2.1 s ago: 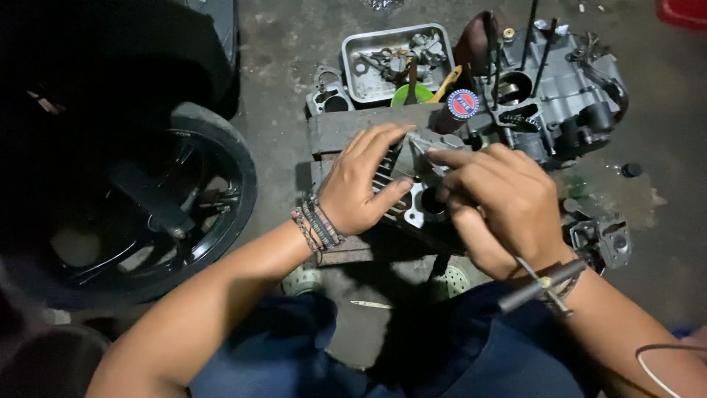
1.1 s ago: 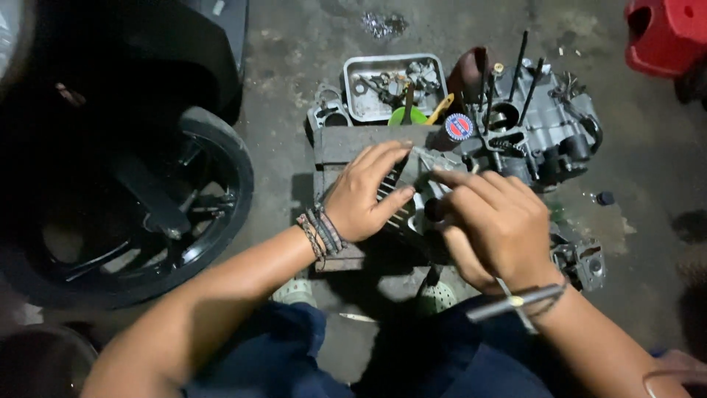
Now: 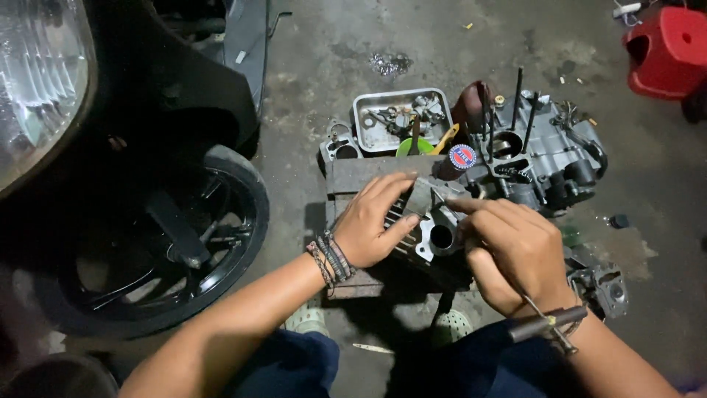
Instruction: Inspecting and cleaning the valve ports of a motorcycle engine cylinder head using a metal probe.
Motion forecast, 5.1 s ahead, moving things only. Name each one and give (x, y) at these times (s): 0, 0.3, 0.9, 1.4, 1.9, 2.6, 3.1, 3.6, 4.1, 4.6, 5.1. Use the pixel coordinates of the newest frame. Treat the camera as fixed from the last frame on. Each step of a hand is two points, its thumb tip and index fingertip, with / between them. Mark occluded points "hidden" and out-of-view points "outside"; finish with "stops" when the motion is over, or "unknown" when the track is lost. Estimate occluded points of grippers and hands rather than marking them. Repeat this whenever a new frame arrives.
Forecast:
T-handle metal probe: (506, 276) (499, 273) (503, 267) (499, 269) (510, 263) (544, 234) (551, 240) (541, 230) (540, 224) (527, 218) (529, 215)
right hand: (473, 252)/(471, 244) (464, 236)/(459, 238) (469, 233)/(462, 236) (468, 235)/(459, 238) (470, 228)/(464, 237) (516, 227)/(502, 230) (518, 234)/(505, 239) (513, 225)/(497, 225) (503, 213)/(490, 222) (492, 209)/(479, 219) (496, 206)/(477, 215)

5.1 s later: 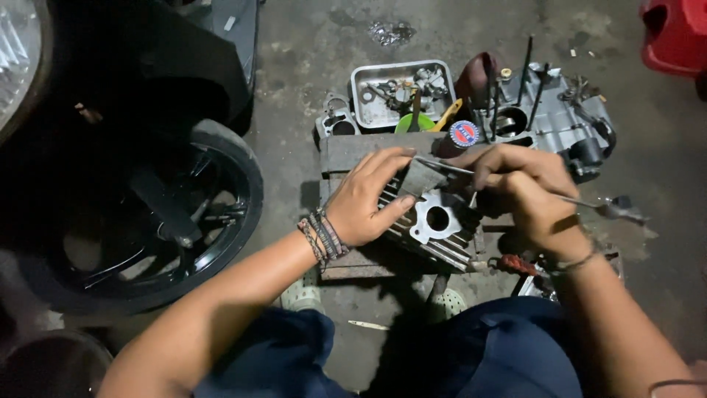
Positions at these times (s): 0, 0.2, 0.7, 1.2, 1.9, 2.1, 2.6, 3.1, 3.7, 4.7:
T-handle metal probe: (535, 192) (537, 189) (522, 198) (552, 255) (525, 268) (537, 249) (536, 239) (547, 256) (537, 252) (534, 254)
right hand: (500, 182)/(480, 192) (502, 180)/(489, 195) (479, 189)/(467, 198) (505, 235)/(492, 237) (482, 243)/(477, 240) (506, 238)/(503, 226) (505, 226)/(495, 214) (514, 240)/(505, 234) (510, 244)/(494, 231) (499, 241)/(495, 234)

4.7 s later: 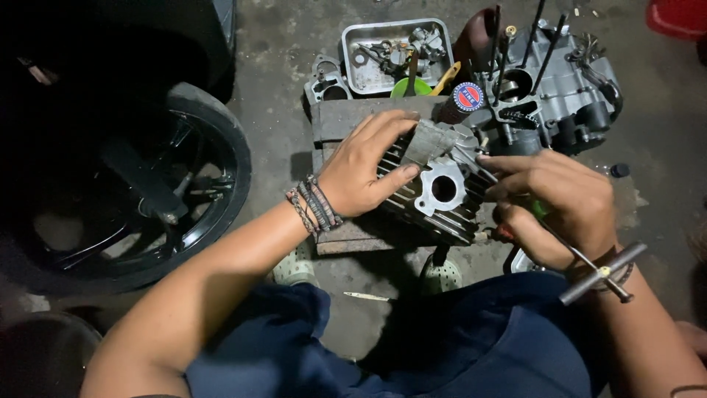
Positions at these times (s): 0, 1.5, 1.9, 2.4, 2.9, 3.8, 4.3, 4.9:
T-handle metal probe: (541, 223) (552, 172) (556, 185) (567, 206) (550, 194) (540, 188) (574, 198) (528, 222)
right hand: (503, 210)/(500, 202) (515, 164)/(504, 166) (514, 176)/(503, 183) (512, 187)/(498, 197) (509, 178)/(491, 185) (498, 177)/(487, 177) (533, 182)/(525, 174) (483, 189)/(471, 178)

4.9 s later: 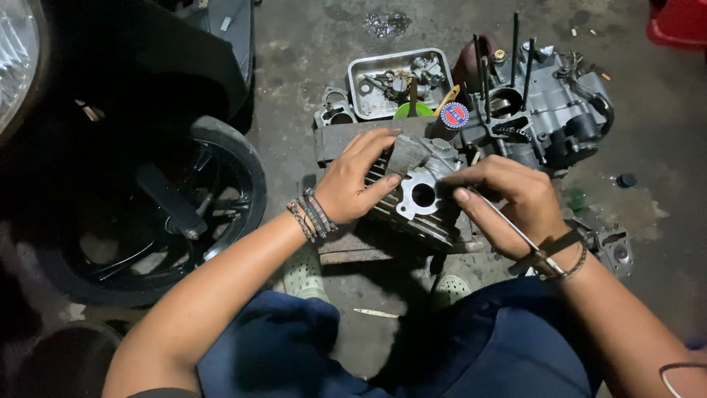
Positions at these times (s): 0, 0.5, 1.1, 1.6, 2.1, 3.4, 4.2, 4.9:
T-handle metal probe: (505, 221) (506, 216) (473, 217) (473, 217) (479, 225) (472, 219) (470, 209) (474, 214)
left hand: (401, 178)/(400, 140) (395, 174)/(408, 127) (389, 167)/(388, 114) (392, 173)/(396, 122) (391, 172)/(417, 144) (392, 169)/(417, 138) (396, 167)/(412, 122) (390, 160)/(426, 129)
right hand: (461, 192)/(451, 183) (501, 223)/(482, 135) (456, 207)/(439, 168) (451, 207)/(439, 168) (449, 206)/(437, 175) (445, 203)/(442, 173) (451, 192)/(444, 167) (456, 187)/(448, 170)

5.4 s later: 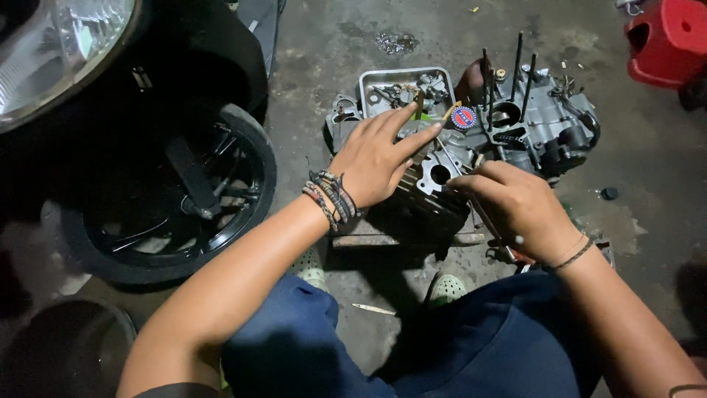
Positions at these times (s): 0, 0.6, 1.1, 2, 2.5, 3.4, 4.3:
T-handle metal probe: (477, 203) (481, 197) (469, 178) (483, 170) (495, 166) (500, 169) (501, 169)
left hand: (409, 157)/(439, 122) (402, 157)/(428, 125) (395, 152)/(418, 116) (456, 167)/(405, 92) (444, 157)/(407, 92) (442, 162)/(407, 96) (441, 163)/(406, 96)
right hand: (471, 196)/(457, 185) (475, 205)/(468, 184) (482, 199)/(469, 168) (500, 191)/(476, 163) (525, 190)/(494, 162) (521, 189)/(497, 162) (525, 183)/(498, 165)

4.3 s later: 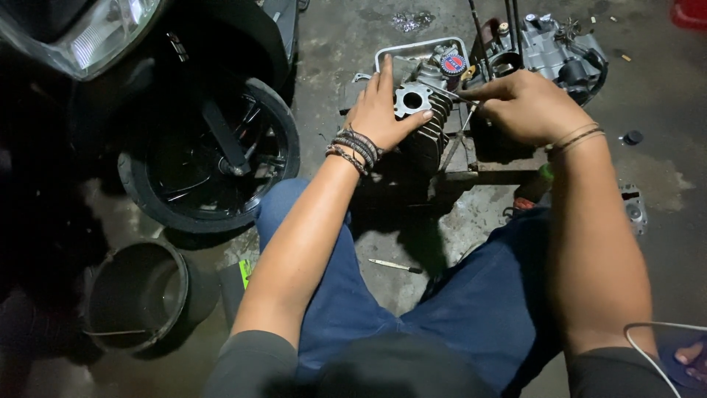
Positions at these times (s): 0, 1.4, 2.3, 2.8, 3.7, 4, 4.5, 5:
T-handle metal probe: (470, 101) (472, 113) (483, 80) (480, 88) (462, 90) (475, 87) (482, 96) (463, 91)
right hand: (490, 109)/(468, 100) (471, 143)/(475, 61) (519, 94)/(509, 49) (524, 82)/(522, 70) (496, 89)/(497, 78) (513, 89)/(511, 78) (519, 98)/(520, 89) (493, 93)/(496, 87)

